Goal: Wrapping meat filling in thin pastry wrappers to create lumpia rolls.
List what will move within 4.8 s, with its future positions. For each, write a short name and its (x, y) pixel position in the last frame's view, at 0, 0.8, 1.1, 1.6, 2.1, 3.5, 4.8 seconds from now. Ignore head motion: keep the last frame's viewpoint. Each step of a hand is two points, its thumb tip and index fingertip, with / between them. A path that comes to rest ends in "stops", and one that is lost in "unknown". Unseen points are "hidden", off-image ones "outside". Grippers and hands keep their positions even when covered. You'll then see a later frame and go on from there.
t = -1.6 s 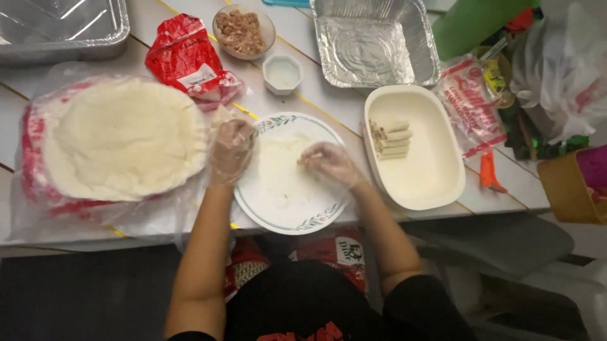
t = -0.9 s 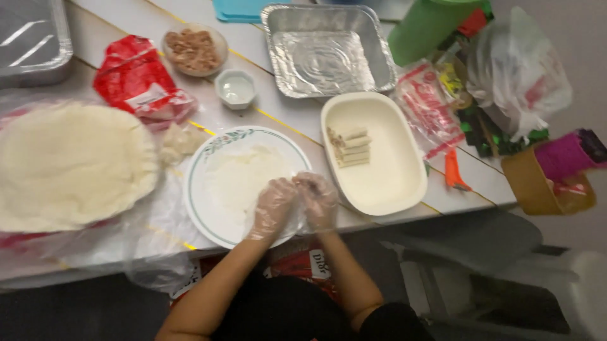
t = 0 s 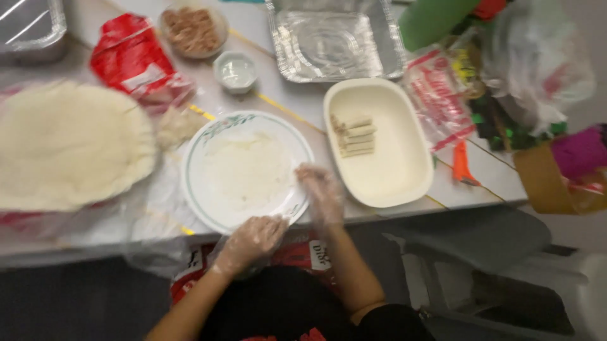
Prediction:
small portion of pink meat filling: (301, 173) (239, 190) (251, 186) (252, 187) (249, 194) (254, 189) (256, 188)
left hand: (278, 231)/(283, 224) (226, 210)/(222, 204) (249, 196)/(248, 193) (252, 198)/(250, 194) (249, 202)/(247, 193) (250, 196)/(247, 189) (249, 195)/(249, 194)
right hand: (303, 177)/(306, 168) (256, 189)/(241, 178) (260, 189)/(255, 187) (255, 196)/(252, 187) (254, 202)/(251, 194) (275, 188)/(264, 180) (267, 190)/(262, 182)

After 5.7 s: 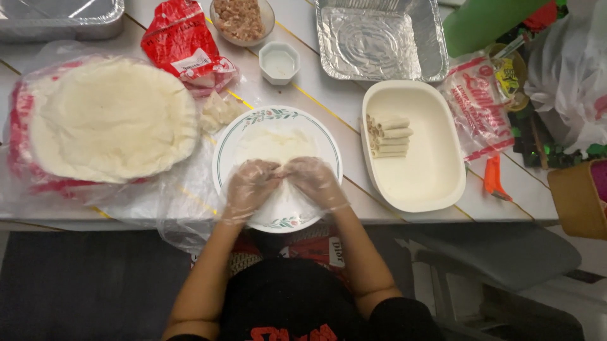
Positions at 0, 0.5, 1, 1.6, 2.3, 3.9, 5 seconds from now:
left hand: (279, 179)/(278, 176) (280, 181)/(279, 181) (265, 181)/(266, 180) (272, 180)/(272, 173) (289, 183)/(287, 176) (282, 179)/(282, 178) (273, 178)/(272, 178)
right hand: (285, 179)/(281, 174) (294, 177)/(288, 171) (306, 174)/(299, 166) (288, 181)/(285, 173) (288, 182)/(288, 179) (297, 174)/(292, 171) (304, 169)/(296, 167)

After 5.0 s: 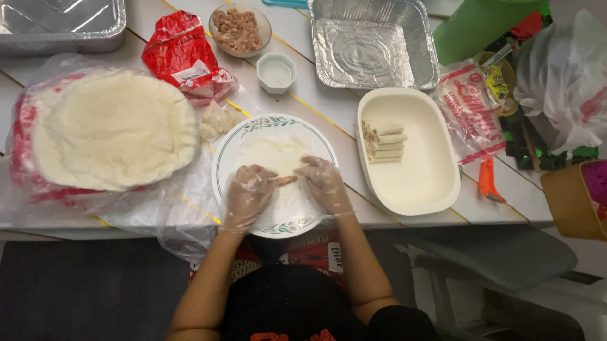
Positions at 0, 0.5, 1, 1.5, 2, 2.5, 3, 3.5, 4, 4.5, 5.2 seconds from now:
left hand: (272, 185)/(271, 185) (266, 190)/(267, 187) (273, 186)/(273, 183) (219, 180)/(218, 173) (228, 187)/(230, 180) (219, 186)/(220, 179) (225, 189)/(229, 182) (257, 189)/(268, 182) (240, 155)/(249, 143) (258, 189)/(268, 174) (255, 195)/(266, 181)
right hand: (302, 177)/(293, 174) (285, 184)/(281, 182) (288, 182)/(283, 180) (257, 198)/(259, 198) (246, 202)/(254, 199) (259, 193)/(257, 192) (257, 192)/(260, 188) (280, 188)/(284, 181) (283, 195)/(275, 188) (289, 126)/(285, 123) (304, 123)/(287, 113)

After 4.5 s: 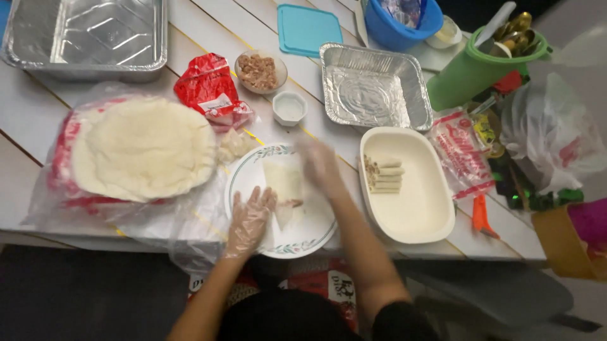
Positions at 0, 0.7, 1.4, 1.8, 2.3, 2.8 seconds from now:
left hand: (265, 210)/(275, 196) (263, 215)/(273, 202) (266, 208)/(271, 200) (324, 151)/(324, 153) (289, 138)/(296, 142) (278, 172)/(275, 164)
right hand: (299, 153)/(295, 151) (313, 152)/(298, 142) (313, 201)/(296, 191) (335, 204)/(328, 189) (334, 201)/(330, 188) (306, 199)/(295, 191)

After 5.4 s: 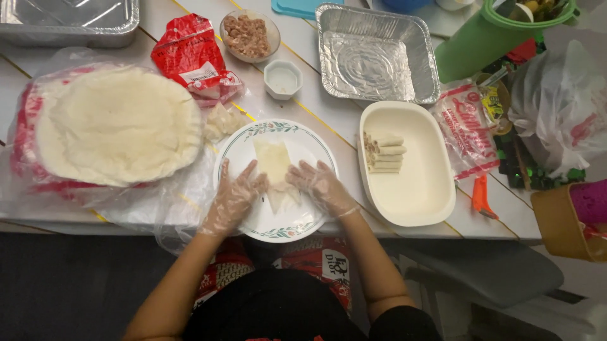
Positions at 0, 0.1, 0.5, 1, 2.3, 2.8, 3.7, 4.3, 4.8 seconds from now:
thin pale pastry wrapper: (276, 171) (275, 172) (275, 172) (276, 168) (274, 158) (275, 158) (275, 167) stops
left hand: (250, 186)/(251, 168) (253, 199)/(268, 191) (272, 201)/(274, 198) (270, 188)/(269, 178) (288, 175)/(283, 167) (286, 173)/(285, 172) (266, 183)/(269, 166) (274, 190)/(273, 188) (273, 185)/(269, 183)
right hand: (313, 170)/(293, 167) (299, 189)/(287, 185) (299, 197)/(285, 197) (292, 188)/(292, 182) (290, 165)/(294, 163) (288, 183)/(289, 172) (284, 177)/(288, 172) (282, 188)/(283, 182) (281, 185)/(283, 180)

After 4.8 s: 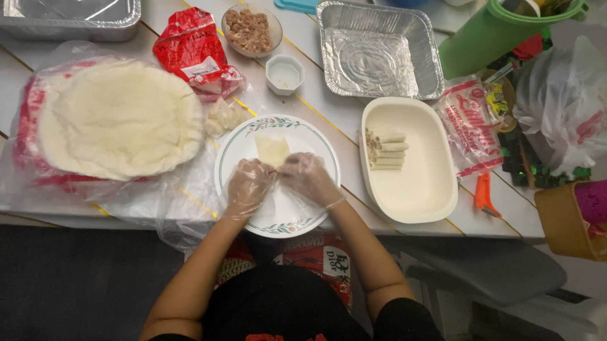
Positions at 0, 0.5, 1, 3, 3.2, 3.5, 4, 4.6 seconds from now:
left hand: (274, 178)/(270, 176) (270, 174)/(263, 177) (271, 164)/(265, 171) (258, 150)/(254, 155) (264, 157)/(260, 161) (267, 165)/(260, 172) (272, 170)/(263, 173) (268, 161)/(259, 166)
right hand: (282, 177)/(283, 173) (278, 173)/(279, 167) (281, 170)/(280, 162) (272, 155)/(278, 155) (278, 156)/(281, 157) (282, 174)/(284, 173) (277, 169)/(279, 175) (274, 164)/(274, 163)

